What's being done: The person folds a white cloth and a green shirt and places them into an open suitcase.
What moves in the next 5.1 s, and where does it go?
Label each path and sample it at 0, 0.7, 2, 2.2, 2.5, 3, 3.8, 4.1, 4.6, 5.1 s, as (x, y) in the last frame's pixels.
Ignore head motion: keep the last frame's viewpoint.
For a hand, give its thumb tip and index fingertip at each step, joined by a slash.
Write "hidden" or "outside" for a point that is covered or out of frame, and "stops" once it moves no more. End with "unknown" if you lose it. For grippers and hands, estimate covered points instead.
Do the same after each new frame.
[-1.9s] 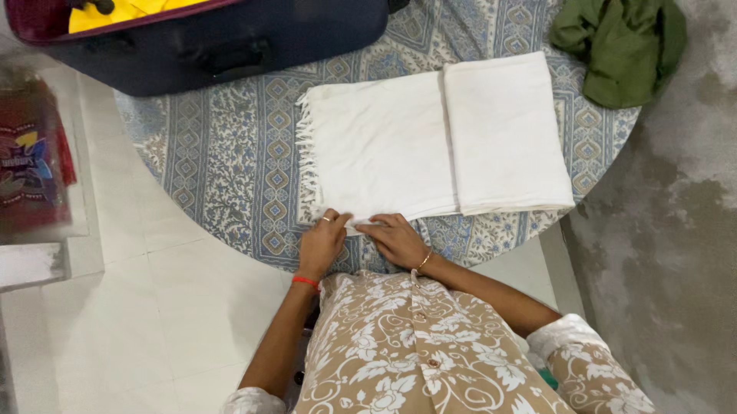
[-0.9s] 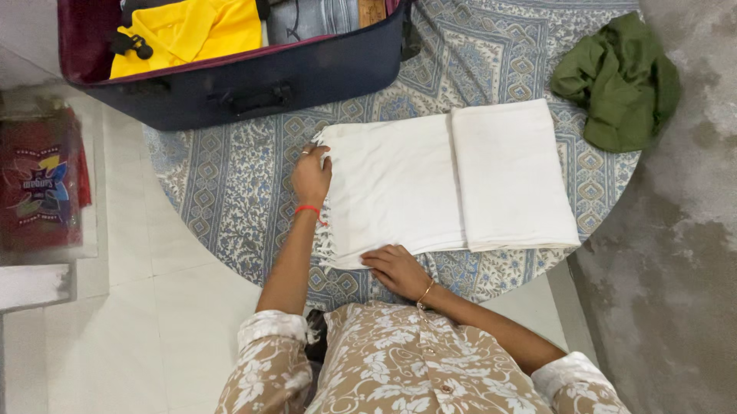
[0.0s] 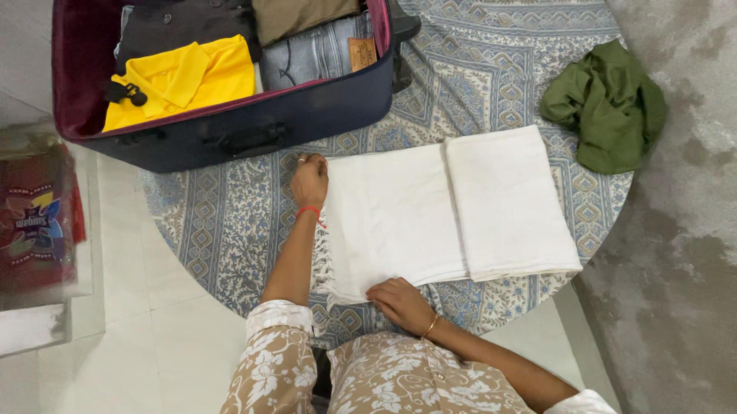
white fringed cloth: (447, 214) (446, 217) (443, 214) (443, 214) (443, 214) (443, 214) (443, 214) (444, 208) (448, 216) (431, 224)
left hand: (323, 164)/(323, 163) (331, 165)/(326, 156) (358, 175)/(356, 157) (395, 193)/(391, 173) (402, 193)/(397, 169) (384, 173)/(372, 150) (416, 228)/(410, 202) (423, 239)/(417, 211) (432, 249)/(432, 221) (441, 165)/(441, 159)
right hand: (378, 304)/(371, 298) (368, 307)/(364, 297) (385, 283)/(382, 276) (399, 278)/(396, 254) (397, 283)/(396, 255) (397, 281)/(396, 253) (545, 230)/(565, 215) (554, 232)/(584, 227) (562, 233)/(578, 218) (486, 224)/(487, 203)

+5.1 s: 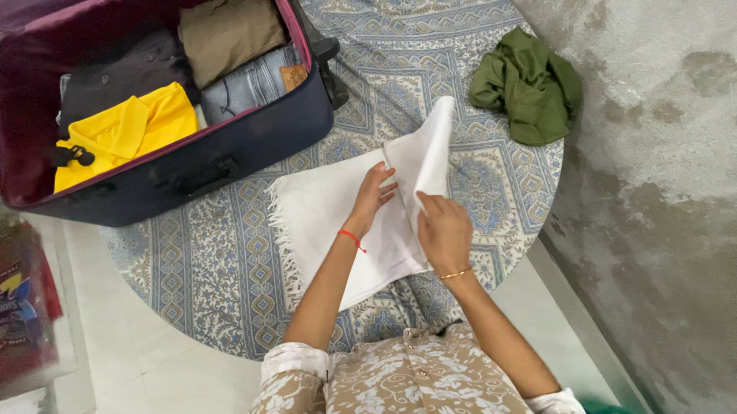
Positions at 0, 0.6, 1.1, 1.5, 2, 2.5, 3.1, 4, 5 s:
white fringed cloth: (368, 221) (351, 224) (347, 227) (346, 229) (346, 229) (345, 229) (349, 229) (394, 219) (392, 212)
left hand: (381, 168)/(384, 163) (311, 189)/(312, 184) (302, 201)/(292, 187) (302, 200)/(285, 186) (335, 248)/(324, 228) (344, 279)/(317, 270) (358, 287)/(326, 257) (379, 297)/(373, 276) (300, 280)/(303, 286)
right hand: (423, 212)/(419, 192) (346, 294)/(327, 275) (350, 283)/(342, 255) (355, 296)/(346, 266) (357, 294)/(349, 264) (351, 259)/(347, 241) (318, 238)/(296, 216) (446, 245)/(438, 232) (319, 313)/(302, 292)

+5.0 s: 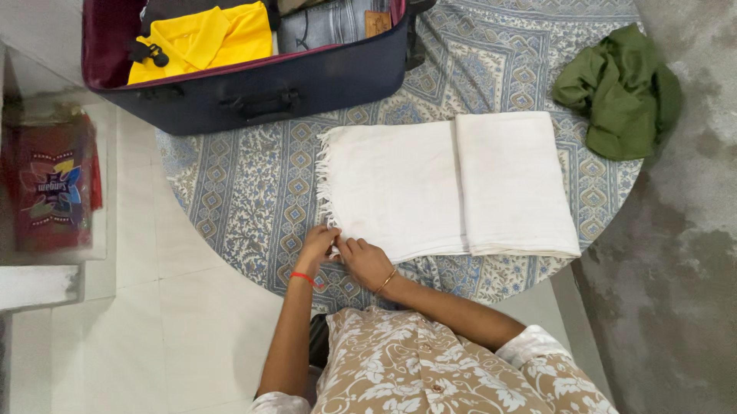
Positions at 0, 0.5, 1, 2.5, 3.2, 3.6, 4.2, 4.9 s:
white fringed cloth: (449, 187) (454, 186) (478, 189) (480, 187) (477, 182) (492, 171) (510, 189) (519, 179)
left hand: (338, 229)/(338, 236) (343, 173)/(321, 165) (367, 132)/(369, 125) (396, 125)/(391, 128) (387, 126)/(384, 106) (412, 90)/(419, 93) (520, 112)/(526, 109) (512, 147)/(521, 119)
right hand: (351, 264)/(341, 240) (357, 255)/(344, 246) (404, 254)/(398, 237) (397, 259)/(404, 221) (405, 260)/(394, 236) (440, 236)/(440, 229) (535, 248)/(537, 237) (520, 224)/(544, 209)

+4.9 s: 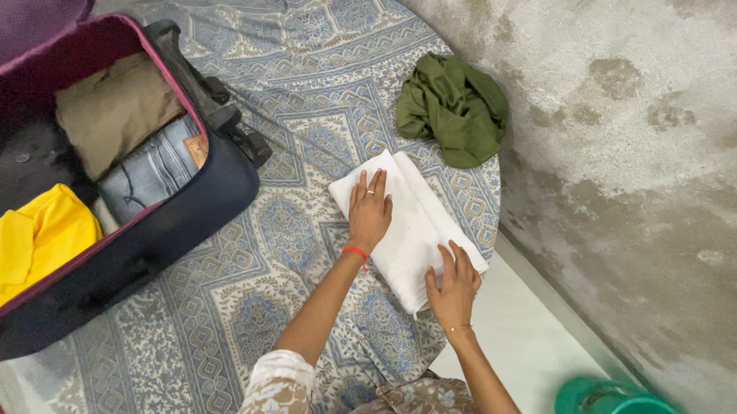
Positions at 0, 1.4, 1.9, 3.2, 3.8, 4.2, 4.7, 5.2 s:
white fringed cloth: (409, 228) (405, 222) (409, 225) (358, 280) (363, 273) (358, 289) (308, 307) (247, 312)
left hand: (389, 197)/(382, 170) (421, 327)/(419, 288) (417, 320)/(423, 287) (320, 349)/(290, 339) (327, 334)/(273, 334) (309, 356)/(275, 334) (248, 374)/(228, 343) (175, 395)/(149, 353)
right hand: (430, 269)/(443, 246) (440, 250)/(471, 225) (462, 252)/(471, 240) (395, 238)/(401, 219) (376, 222)/(380, 197) (373, 236)/(358, 192) (336, 256)/(316, 230) (296, 252)/(272, 215)

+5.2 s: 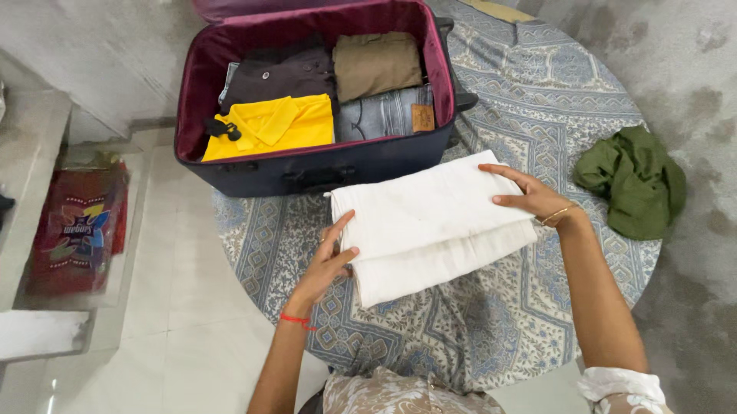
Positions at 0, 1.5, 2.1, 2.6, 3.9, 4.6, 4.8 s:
white fringed cloth: (431, 227) (384, 114) (380, 110) (380, 116) (368, 97) stops
left hand: (358, 252)/(354, 214) (338, 139)/(337, 103) (347, 140)/(357, 118) (344, 145)/(352, 129) (436, 227)/(436, 198) (528, 250)/(541, 225) (528, 248)/(539, 222)
right hand: (491, 204)/(481, 170) (457, 114)/(457, 91) (427, 114)/(434, 106) (423, 117)/(429, 115) (435, 234)/(449, 206) (538, 241)/(554, 220) (572, 231)/(588, 206)

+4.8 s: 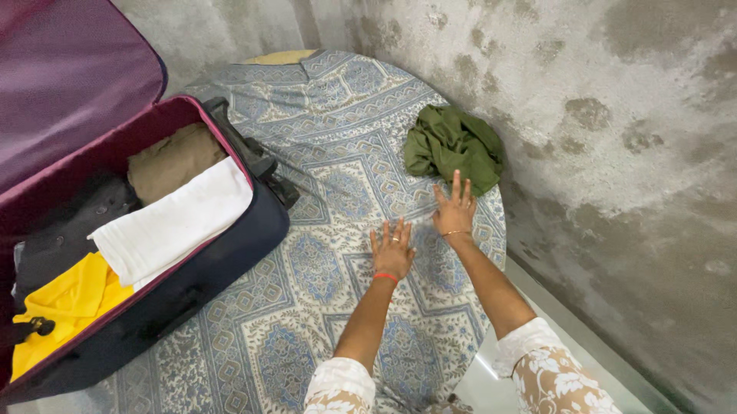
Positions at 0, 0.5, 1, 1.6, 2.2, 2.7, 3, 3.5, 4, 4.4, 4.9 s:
green shirt: (454, 147) (451, 186) (417, 240) (286, 349) (332, 291) (329, 306) (330, 313) (347, 296) (353, 292) (355, 300) (354, 367)
left hand: (413, 251)/(408, 223) (373, 250)/(372, 241) (331, 303)/(338, 289) (211, 341)/(227, 317) (278, 355)/(281, 347) (286, 345)/(264, 337) (288, 353)/(276, 351) (273, 351)/(257, 341) (294, 347)/(262, 320) (331, 331)/(283, 324) (282, 366)/(284, 367)
right hand: (438, 213)/(436, 186) (394, 248)/(390, 244) (405, 302)/(399, 286) (365, 296)/(363, 256) (394, 307)/(396, 269) (379, 346)/(384, 338) (307, 307)/(283, 301) (385, 205)/(393, 207) (420, 258)/(403, 214) (404, 278)/(396, 247) (389, 342)/(415, 320)

